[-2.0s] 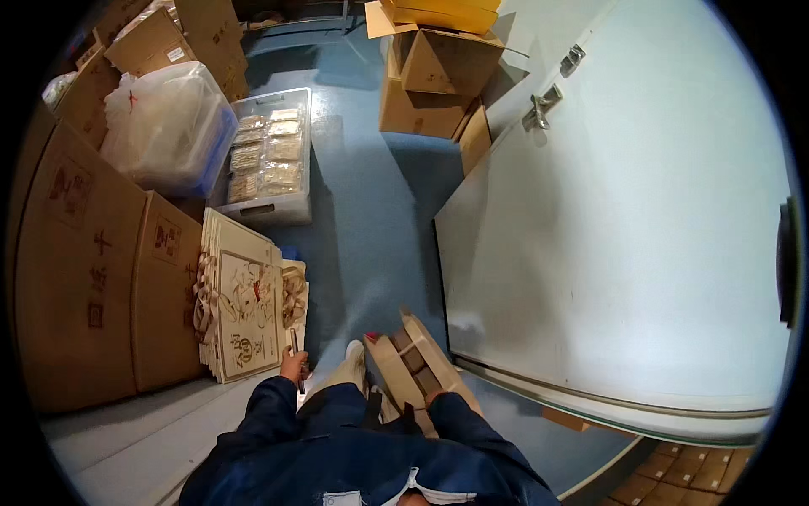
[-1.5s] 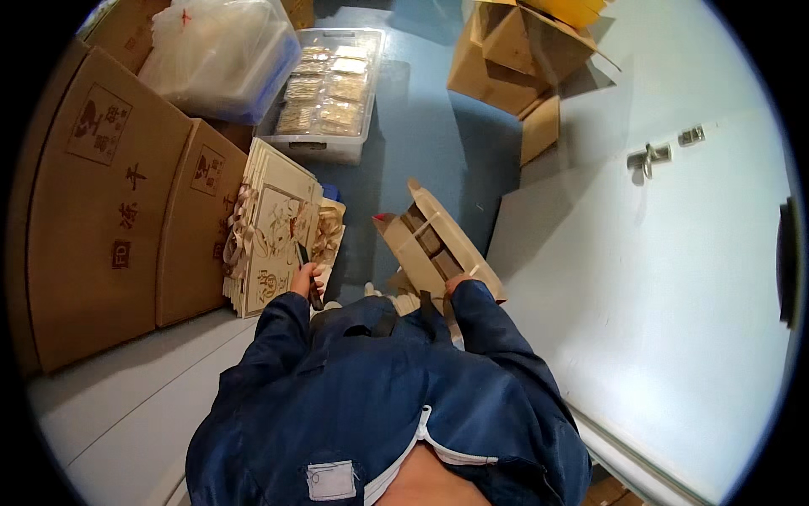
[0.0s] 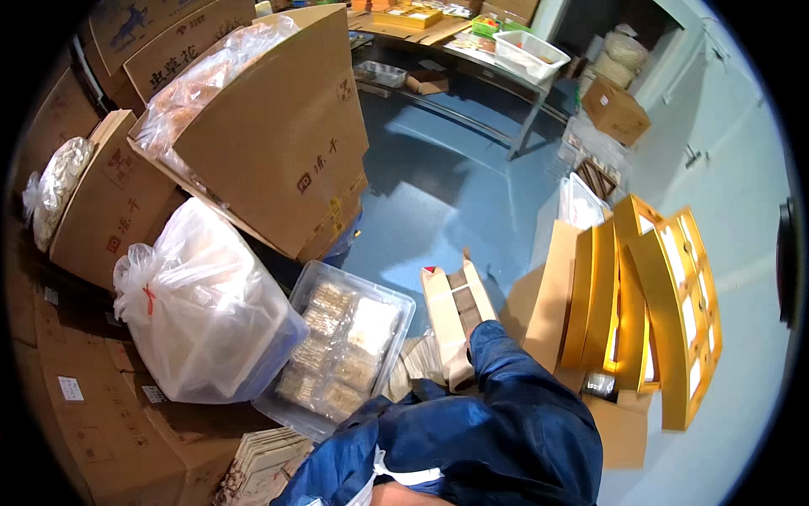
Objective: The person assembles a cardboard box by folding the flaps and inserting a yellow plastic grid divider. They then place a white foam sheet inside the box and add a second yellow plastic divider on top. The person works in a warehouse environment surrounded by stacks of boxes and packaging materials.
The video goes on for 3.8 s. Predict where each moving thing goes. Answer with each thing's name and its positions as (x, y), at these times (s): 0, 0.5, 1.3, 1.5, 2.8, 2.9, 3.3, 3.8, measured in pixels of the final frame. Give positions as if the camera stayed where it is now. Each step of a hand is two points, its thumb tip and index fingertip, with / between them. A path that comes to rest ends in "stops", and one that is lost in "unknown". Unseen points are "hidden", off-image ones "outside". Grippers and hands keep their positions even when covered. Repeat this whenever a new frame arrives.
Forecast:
paper-wrapped bundle of cardboard pieces: (459, 316) (452, 284) (486, 249) (487, 234) (480, 226) (486, 214) (490, 171) (494, 178)
black smartphone: hidden hidden (361, 236) (361, 204) (405, 37) (384, 32) (339, 25) (329, 38)
white plastic packing straps: (461, 297) (453, 274) (484, 239) (487, 226) (488, 221) (491, 206) (496, 162) hidden
left hand: (288, 429)/(292, 436) (306, 389)/(307, 396) (370, 240)/(365, 246) (368, 204)/(361, 213) (404, 31)/(408, 39) (382, 23)/(386, 32) (336, 18)/(340, 23) (333, 37)/(329, 37)
right hand: (467, 350)/(468, 344) (469, 290)/(471, 287) (507, 206)/(508, 210) (503, 187)/(504, 192) (493, 172)/(494, 176) (486, 141)/(486, 145) (439, 76)/(437, 79) (412, 47)/(418, 53)

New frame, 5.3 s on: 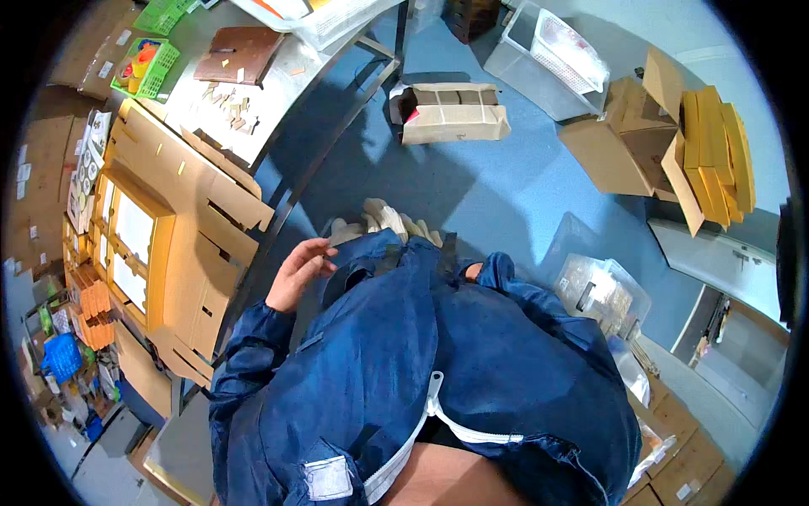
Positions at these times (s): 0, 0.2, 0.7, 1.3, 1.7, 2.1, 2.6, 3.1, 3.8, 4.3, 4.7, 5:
left hand: (319, 259)/(328, 245) (352, 263)/(361, 246) (391, 155)/(403, 150) (409, 118)/(409, 114) (426, 123)/(421, 121) (450, 116)/(445, 110) (448, 121)/(444, 121) (455, 122)/(458, 127) (452, 116)/(452, 136) (468, 116)/(460, 124) (466, 131)/(458, 147) (468, 145)/(460, 148)
right hand: (455, 276)/(453, 273) (465, 265)/(462, 264) (486, 216)/(484, 220) (493, 149)/(494, 156) (521, 135)/(523, 135) (536, 128)/(539, 132) (552, 115)/(536, 109) (555, 118)/(545, 115) (534, 142)/(530, 143) (541, 142)/(538, 145) (538, 145)/(532, 149) (546, 139)/(537, 142)

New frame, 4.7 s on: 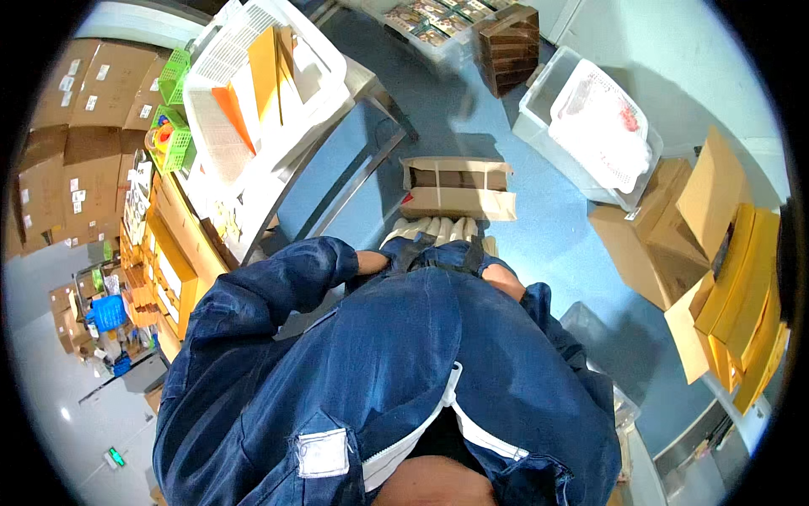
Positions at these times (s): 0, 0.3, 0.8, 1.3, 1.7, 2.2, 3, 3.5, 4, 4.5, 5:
black-handled knife: hidden hidden hidden hidden hidden hidden (372, 279) (327, 233) (301, 203) (300, 172) (263, 156)
black knife sheath: hidden hidden hidden hidden hidden hidden hidden hidden hidden (153, 197) (150, 179)
left hand: (395, 264)/(396, 270) (393, 279)/(396, 273) (373, 287)/(374, 276) (387, 290)/(386, 291) (387, 292)/(379, 293) (374, 290)/(378, 278) (376, 278)/(368, 261) (347, 302)/(346, 282) (268, 280)/(265, 273) (163, 207)/(156, 204) (173, 163)/(168, 154)
right hand: (477, 282)/(475, 280) (480, 282)/(476, 279) (476, 255)/(465, 246) (403, 273)/(392, 268) (401, 272)/(393, 270) (411, 268)/(403, 265) (366, 274)/(360, 265) (333, 213)/(330, 211) (312, 186)/(309, 181) (305, 152)/(302, 147) (263, 141)/(268, 138)

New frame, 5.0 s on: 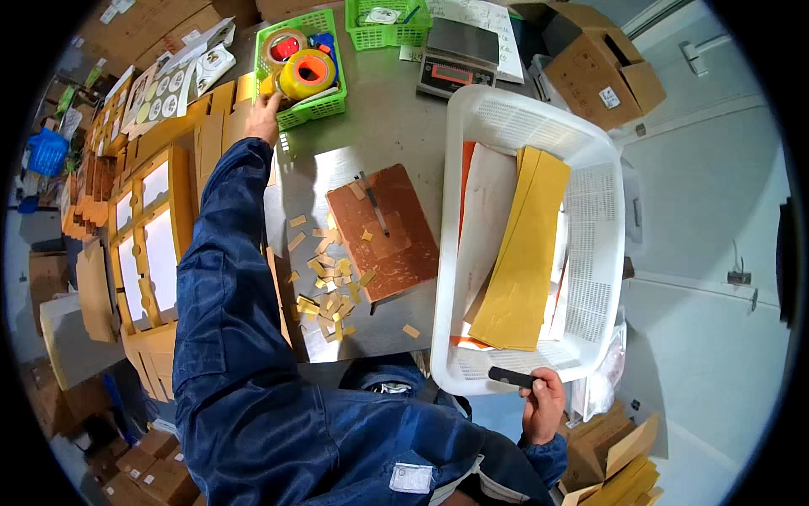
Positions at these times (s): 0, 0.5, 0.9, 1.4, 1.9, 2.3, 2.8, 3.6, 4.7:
paper-wrapped bundle of cardboard pieces: (478, 344) (478, 344) (478, 344) (478, 344) (478, 344) (478, 344) (478, 344) (478, 365) (456, 400)
black-handled knife: (513, 377) (493, 414) (486, 479) (490, 442) (480, 401) (510, 395) (507, 385) (504, 384) (592, 257)
black knife sheath: (259, 137) (275, 108) stops
white plastic packing straps: (492, 349) (492, 349) (492, 349) (492, 349) (492, 349) (492, 349) (492, 349) (500, 365) (485, 414)
left hand: (273, 110)/(278, 90) (280, 223)/(286, 203) (381, 416)/(386, 407) (484, 441)/(482, 440) (474, 399)/(471, 401) (499, 395)/(500, 401) (463, 350)/(461, 346) (488, 382)/(485, 384) (469, 430)/(467, 432)
right hand: (538, 382)/(535, 372) (521, 401)/(513, 402) (506, 467)/(501, 468) (508, 434)/(504, 430) (485, 414)/(481, 417) (516, 396)/(512, 391) (509, 384)/(506, 386) (503, 385)/(502, 385) (573, 272)/(572, 264)

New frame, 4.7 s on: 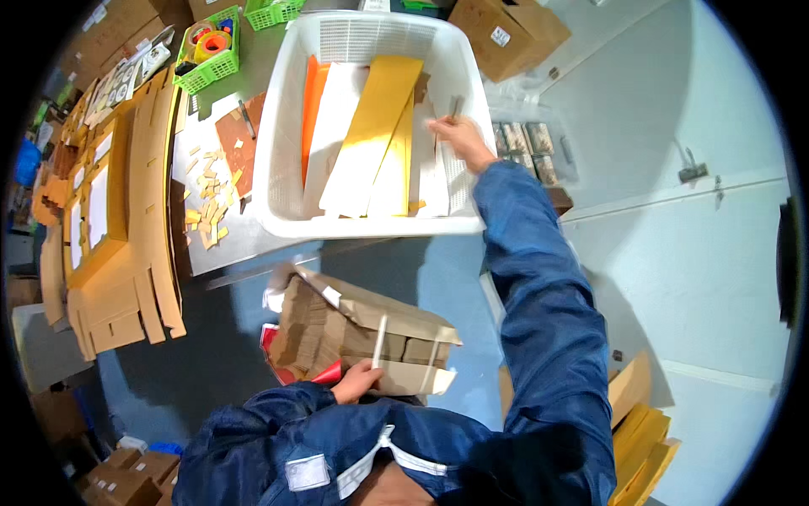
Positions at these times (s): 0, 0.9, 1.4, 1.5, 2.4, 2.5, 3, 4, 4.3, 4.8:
paper-wrapped bundle of cardboard pieces: (364, 335) (308, 327) (308, 329) (307, 331) (299, 338) (298, 335) (318, 347) (580, 253) (385, 9) (342, 9)
black-handled knife: (453, 114) (433, 109) (424, 107) (425, 107) (215, 66) (243, 104) (402, 327) hidden outside outside
stack of yellow cardboard strips: (378, 137) (383, 146) (380, 147) (382, 149) (221, 168) (216, 186) stops
white plastic packing straps: (398, 347) (321, 322) (321, 324) (320, 325) (314, 322) (313, 324) (346, 336) (581, 218) (383, 56) (359, 35)
left hand: (382, 369)/(382, 374) (320, 357)/(319, 359) (320, 361)/(318, 363) (318, 360)/(316, 362) (320, 357)/(321, 359) (318, 358)/(318, 359) (336, 376)/(337, 375) (544, 366)/(564, 376) (492, 48)/(541, 81) (401, 11)/(429, 7)
right hand: (432, 129)/(439, 132) (398, 115)/(403, 124) (393, 110)/(391, 111) (395, 110)/(392, 111) (192, 99)/(209, 92) (198, 106)/(209, 101) (391, 331)/(395, 325) unknown

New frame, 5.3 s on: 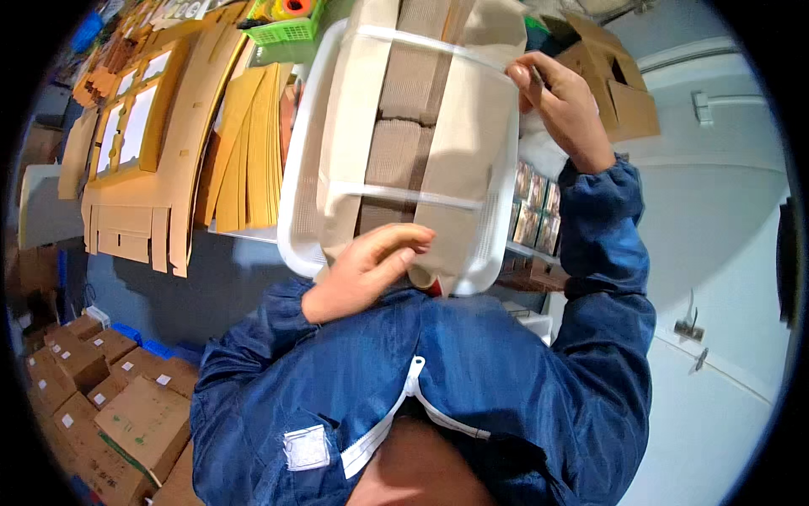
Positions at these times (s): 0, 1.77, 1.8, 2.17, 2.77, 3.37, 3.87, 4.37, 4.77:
black-handled knife: (536, 78) (442, 32) (442, 32) (431, 35) (627, 179) (472, 86) (408, 278) outside hidden
white plastic packing straps: (407, 194) (424, 23) (423, 25) (407, 8) (277, 23) (113, 202) (169, 241) (488, 495) (455, 455)
left hand: (417, 258)/(425, 234) (415, 30)/(417, 15) (415, 31)/(416, 18) (403, 4)/(393, 1) (271, 23)/(277, 21) unknown
right hand: (513, 75)/(510, 73) (441, 50)/(432, 70) (440, 52)/(432, 69) (431, 65)/(431, 73) (634, 172)/(624, 153) (348, 133)/(335, 61) (355, 316)/(340, 288) (489, 504)/(493, 494) (446, 474)/(448, 468)

